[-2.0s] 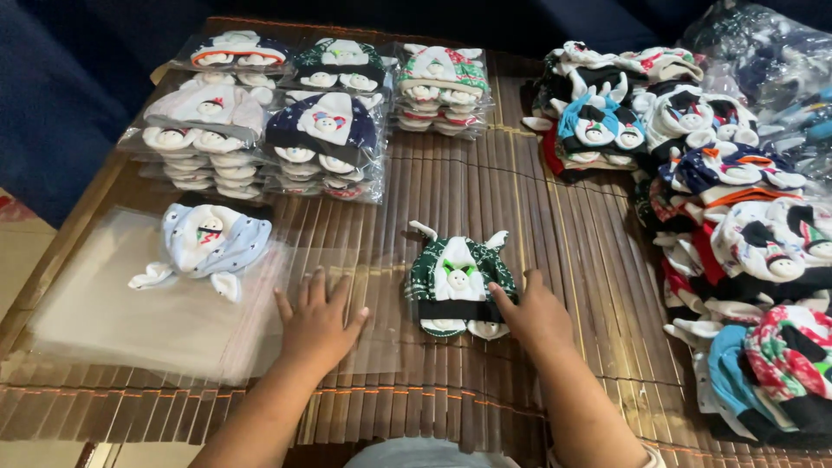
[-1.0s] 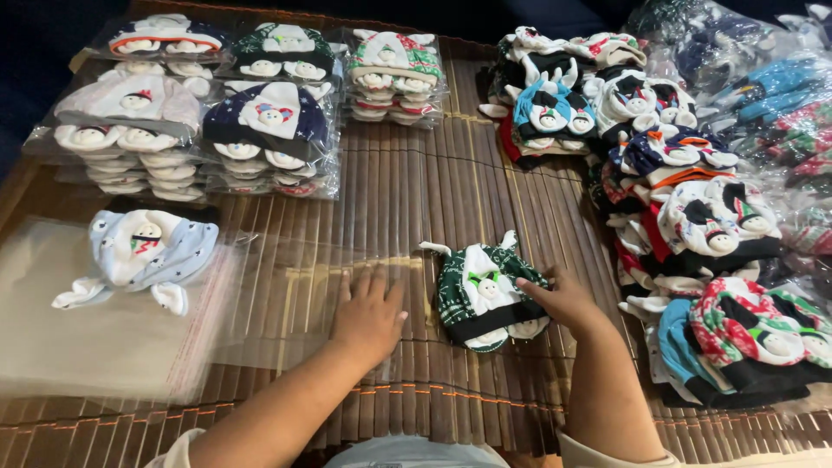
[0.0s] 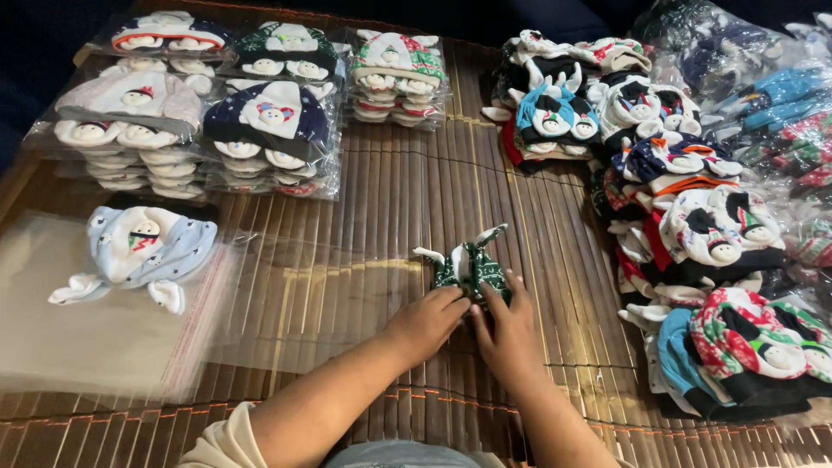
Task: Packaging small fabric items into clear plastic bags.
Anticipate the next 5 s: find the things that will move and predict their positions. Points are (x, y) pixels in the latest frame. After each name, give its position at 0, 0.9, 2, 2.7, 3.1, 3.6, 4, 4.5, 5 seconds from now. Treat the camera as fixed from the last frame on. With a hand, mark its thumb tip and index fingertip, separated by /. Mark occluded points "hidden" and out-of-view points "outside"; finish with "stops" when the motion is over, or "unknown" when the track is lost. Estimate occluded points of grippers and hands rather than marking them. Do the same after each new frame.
green snowflake baby hat and booties set: (471, 283) (470, 282) (568, 296) (570, 307) (528, 336) (487, 322) (494, 326) (481, 360) (470, 348)
clear plastic bag: (303, 307) (306, 305) (407, 252) (428, 255) (411, 240) (412, 244) (412, 242) (422, 243) (426, 247)
left hand: (461, 318)/(470, 300) (407, 338)/(377, 304) (430, 328)/(439, 313) (429, 320)/(434, 308) (427, 292)/(429, 287) (422, 291)/(422, 284) (421, 290)/(427, 276) (423, 301)/(432, 285) (427, 304)/(435, 284)
right hand: (473, 314)/(485, 283) (475, 323)/(470, 289) (583, 327)/(593, 288) (591, 340)/(594, 301) (563, 364)/(554, 322) (514, 342)/(509, 306) (522, 347)/(516, 311) (521, 385)/(500, 346) (507, 368)/(490, 335)

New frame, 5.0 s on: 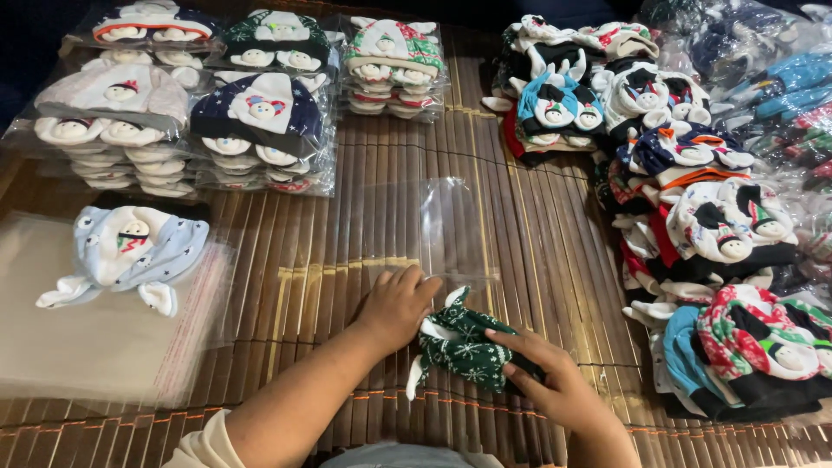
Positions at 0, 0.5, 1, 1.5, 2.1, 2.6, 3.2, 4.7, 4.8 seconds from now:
green snowflake baby hat and booties set: (469, 350) (495, 314) (486, 305) (486, 303) (461, 311) (459, 318) (474, 306) (458, 293) (457, 292)
clear plastic bag: (424, 247) (409, 235) (402, 234) (401, 235) (405, 241) (398, 247) (413, 233) (433, 263) (432, 261)
left hand: (425, 304)/(433, 284) (413, 306)/(437, 286) (411, 300)/(427, 275) (407, 293)/(422, 282) (421, 304)/(433, 276) (422, 296)/(432, 266) (443, 308)/(460, 279) (461, 327)/(477, 291) (458, 330)/(471, 288)
right hand: (507, 370)/(489, 337) (524, 336)/(523, 300) (506, 333)/(514, 298) (506, 328)/(515, 297) (471, 346)/(477, 306) (470, 358)/(475, 312) (486, 337)/(499, 299) (460, 343)/(489, 296) (463, 353)/(494, 298)

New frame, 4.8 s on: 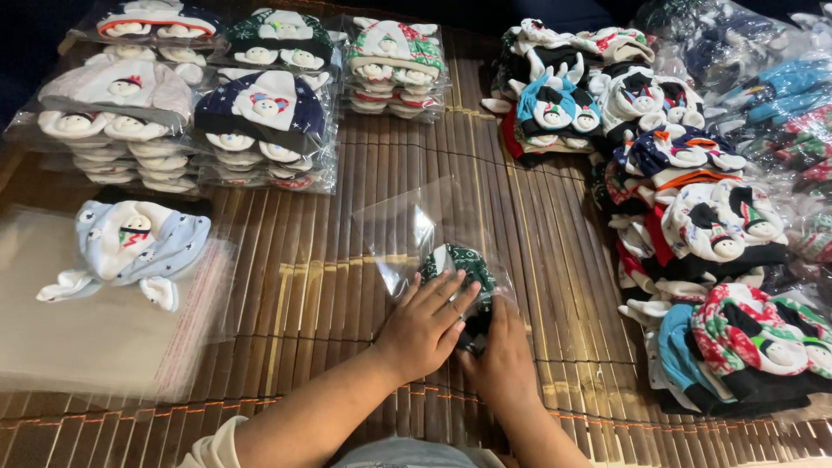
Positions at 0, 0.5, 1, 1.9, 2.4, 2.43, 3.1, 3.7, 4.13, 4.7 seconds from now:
green snowflake baby hat and booties set: (460, 289) (462, 278) (463, 279) (454, 261) (450, 261) (452, 263) (458, 251) (456, 244) (454, 236) (453, 237)
clear plastic bag: (437, 257) (446, 251) (456, 262) (444, 257) (443, 263) (446, 265) (456, 261) stops
left hand: (461, 326)/(476, 284) (473, 339)/(493, 300) (470, 339)/(490, 300) (474, 340)/(500, 313) (479, 329)/(494, 296) (483, 331)/(497, 301) (495, 340)/(509, 317) stops
right hand: (465, 350)/(497, 295) (486, 342)/(501, 305) (460, 348)/(498, 301) (440, 315)/(430, 277) (433, 305)/(420, 268) (433, 305)/(422, 267) (436, 294)/(439, 261) (442, 285)/(463, 272) (436, 288)/(450, 254) (425, 294)/(442, 257)

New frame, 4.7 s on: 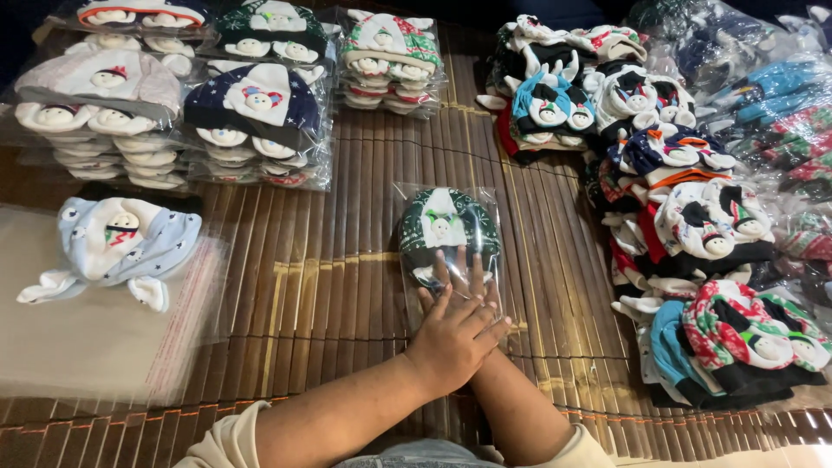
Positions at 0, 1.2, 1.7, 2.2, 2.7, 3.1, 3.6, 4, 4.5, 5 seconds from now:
green snowflake baby hat and booties set: (449, 237) (443, 235) (444, 259) (443, 261) (442, 257) stops
clear plastic bag: (449, 260) (445, 262) (443, 290) (439, 292) (441, 288) (440, 287) (433, 287) stops
left hand: (493, 341)/(505, 318) (387, 233)/(383, 222) (390, 234)/(384, 218) (385, 212)/(376, 204) (381, 206)/(375, 194) (388, 200)/(380, 185) (434, 250)/(437, 213) (433, 253)/(434, 218) (443, 267)/(438, 220) (411, 308)/(419, 254)
right hand: (420, 294)/(437, 256) (500, 245)/(499, 247) (504, 245)/(510, 253) (494, 229)/(494, 238) (498, 223)/(499, 230) (506, 213)/(508, 214) (443, 247)/(444, 216) (440, 252)/(441, 222) (445, 265)/(450, 221) (449, 319)/(450, 264)

